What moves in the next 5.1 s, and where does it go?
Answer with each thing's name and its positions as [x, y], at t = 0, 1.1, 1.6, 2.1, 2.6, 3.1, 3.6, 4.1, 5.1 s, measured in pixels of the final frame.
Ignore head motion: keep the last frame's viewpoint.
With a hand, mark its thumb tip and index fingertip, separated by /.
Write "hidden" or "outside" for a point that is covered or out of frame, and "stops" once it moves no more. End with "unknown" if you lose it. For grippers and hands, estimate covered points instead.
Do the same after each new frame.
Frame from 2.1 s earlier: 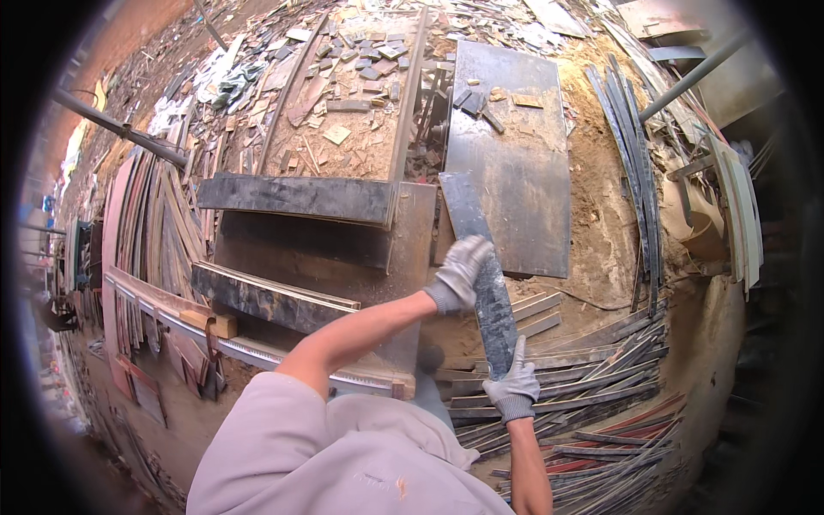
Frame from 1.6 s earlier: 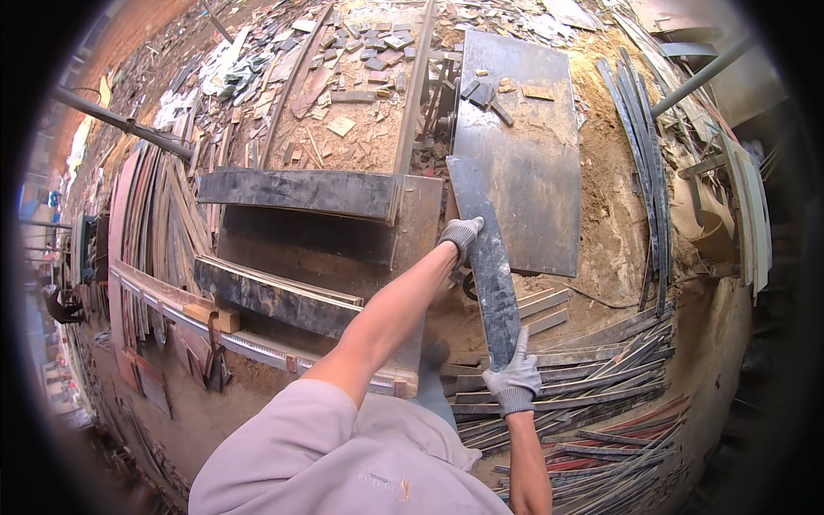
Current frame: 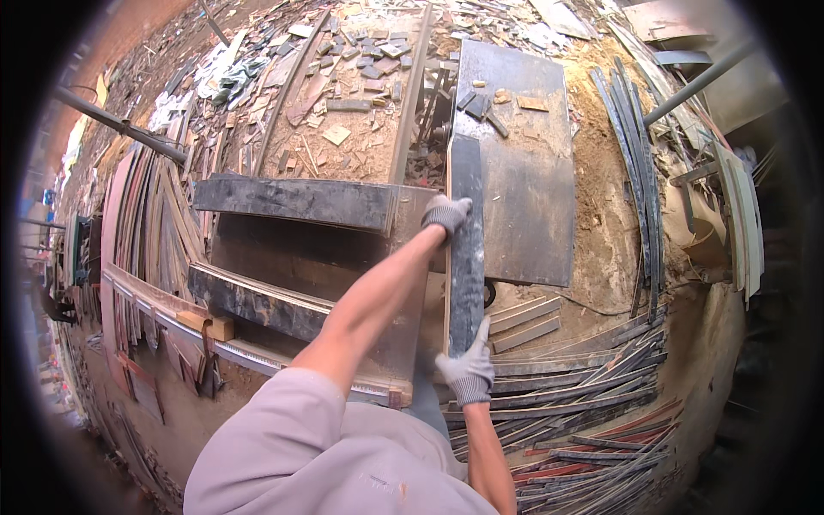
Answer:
dark plywood strip with white speckles: [466, 245] [277, 306] [273, 311] stops
black plywood strips with yellow lettering: [299, 241] [299, 241] [300, 259] [429, 376] [490, 355] [510, 376] [485, 353] [489, 303] [481, 261]
left hand: [470, 203]/[452, 211] [253, 290]/[255, 310] [248, 293]/[233, 310] [434, 315]/[430, 323] [513, 316]/[492, 304] [539, 312]/[544, 317] [502, 297]/[509, 296] [484, 247]/[479, 257] [470, 214]/[460, 223]
right hand: [444, 358]/[497, 322] [344, 334]/[353, 279] [399, 302]/[404, 261] [496, 490]/[496, 459] [476, 461]/[520, 439] [499, 457]/[488, 425] [460, 462]/[508, 405] [482, 416]/[519, 366] [479, 367]/[508, 316]

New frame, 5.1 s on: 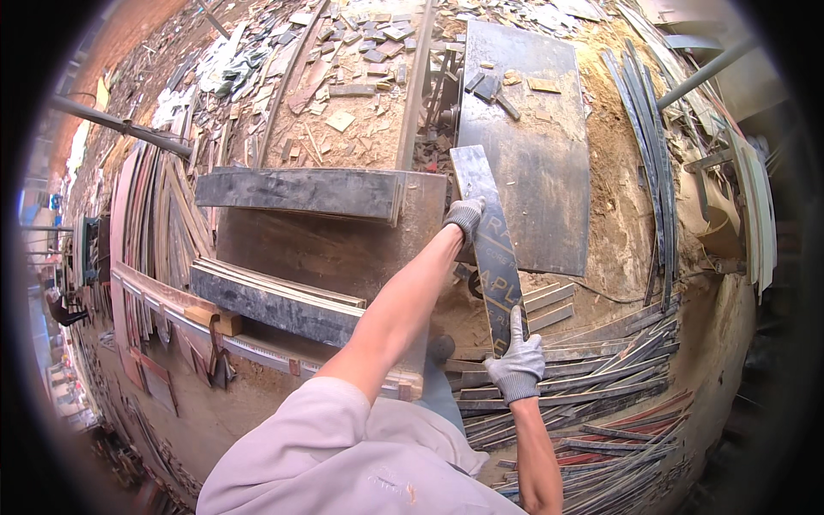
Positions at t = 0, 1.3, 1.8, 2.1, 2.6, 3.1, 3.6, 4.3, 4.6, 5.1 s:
black plywood strips with yellow lettering: [493, 250] [486, 237] [484, 222] [523, 239] [529, 323] [492, 285] [496, 262] [493, 253] [491, 250] [485, 244]
left hand: [481, 199]/[472, 209] [479, 183]/[467, 194] [485, 173]/[486, 180] [538, 246]/[543, 233] [545, 365]/[563, 360] [494, 314]/[525, 303] [488, 218]/[479, 230] [483, 212]/[476, 225] [482, 209]/[475, 222] [480, 202]/[468, 216]
right hand: [491, 360]/[521, 307] [472, 344]/[509, 290] [463, 339]/[504, 286] [463, 377]/[518, 330] [527, 431]/[587, 393] [487, 391]/[540, 351] [494, 374]/[544, 331] [489, 368]/[539, 325] [486, 366]/[536, 324] [473, 357]/[528, 318]

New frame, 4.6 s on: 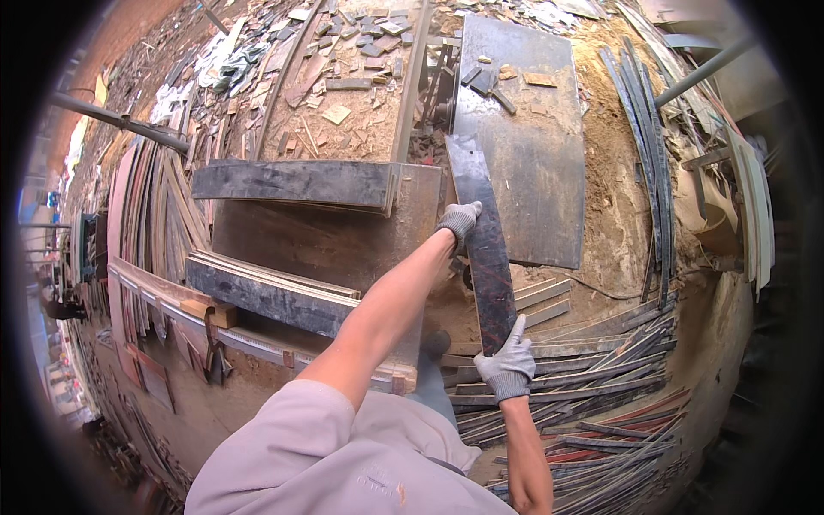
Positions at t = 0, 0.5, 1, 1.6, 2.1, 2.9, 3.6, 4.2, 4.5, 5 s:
black plywood strips with yellow lettering: [485, 242] [480, 235] [468, 214] [478, 230] [471, 274] [284, 300] [281, 313] [276, 320] [268, 324] [266, 343]
left hand: [477, 202]/[470, 215] [475, 194]/[463, 208] [471, 173]/[458, 183] [477, 184]/[464, 197] [466, 265]/[447, 270] [217, 275]/[232, 278] [235, 275]/[224, 254] [221, 267]/[226, 262] [213, 270]/[217, 262] [216, 272]/[220, 264]
right hand: [481, 358]/[531, 316] [468, 349]/[523, 310] [445, 323]/[504, 291] [462, 342]/[518, 304] [489, 393]/[529, 362] [357, 329]/[413, 287] [354, 370]/[376, 352] [335, 377]/[353, 352] [340, 373]/[357, 348] [336, 369]/[354, 340]

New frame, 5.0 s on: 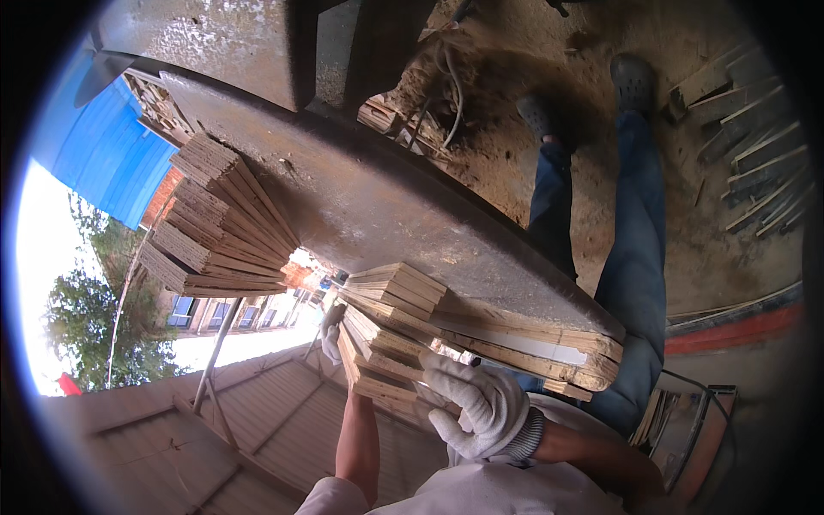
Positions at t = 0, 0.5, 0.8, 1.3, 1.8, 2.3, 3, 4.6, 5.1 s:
black plywood strips with yellow lettering: [380, 390] [375, 387] [374, 383] [389, 331] [417, 275] [394, 295] [390, 290] [345, 303] [345, 303]
short stack of dark plywood strips: [390, 315] [390, 315] [390, 315] [390, 315] [375, 273] [375, 274] [373, 270] [382, 291] [382, 291]
left hand: [331, 330]/[337, 308] [330, 332]/[337, 309] [331, 331]/[339, 311] [348, 307]/[351, 292] [352, 284]/[367, 268] [357, 267]/[369, 255] [359, 264]/[378, 253] [631, 347]/[633, 335] [596, 342]/[596, 332]
right hand: [436, 410]/[429, 367] [456, 378]/[445, 328] [452, 369]/[440, 311] [447, 303]/[472, 236] [487, 190]/[487, 182] [460, 184]/[482, 182] [443, 205]/[466, 201] [424, 401]/[443, 380] [472, 374]/[480, 352]

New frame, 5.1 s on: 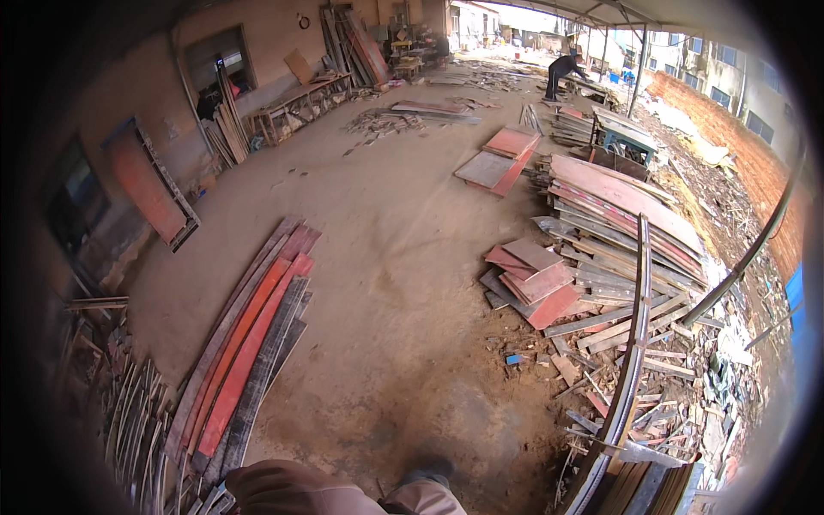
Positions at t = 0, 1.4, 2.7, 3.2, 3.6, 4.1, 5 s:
black plywood strips with yellow lettering: [648, 489] [648, 489] outside outside stops
short stack of dark plywood strips: [622, 489] [622, 489] outside outside stops
stack of grey plywood strips: [682, 491] [682, 491] [682, 491] [682, 491] [682, 491] outside outside
left hand: [414, 426]/[418, 424] [575, 409]/[578, 405] [651, 452]/[642, 467] [674, 459]/[671, 468] [680, 445]/[667, 459] [679, 447]/[667, 462] [681, 454]/[667, 469]
right hand: [554, 439]/[546, 439] outside outside outside outside outside outside

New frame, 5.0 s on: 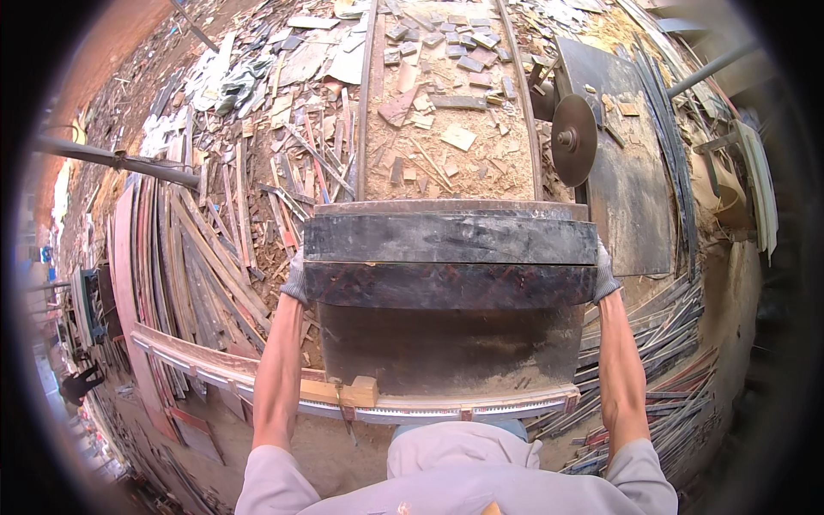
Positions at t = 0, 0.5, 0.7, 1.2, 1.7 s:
black plywood strips with yellow lettering: [451, 285] [451, 288] [461, 311] [489, 388] [478, 381]
short stack of dark plywood strips: [451, 285] [450, 288] [460, 311] [486, 389] [474, 380]
stack of grey plywood strips: [451, 239] [459, 244] [471, 265] [512, 345] [511, 343]
left hand: [307, 233]/[336, 237] [310, 237]/[332, 241] [323, 256]/[340, 259] [364, 308]/[379, 309] [353, 276]/[370, 283]
right hand: [597, 230]/[568, 240] [596, 236]/[566, 243] [606, 261]/[575, 265] [626, 351]/[600, 350] [583, 324]/[572, 324]

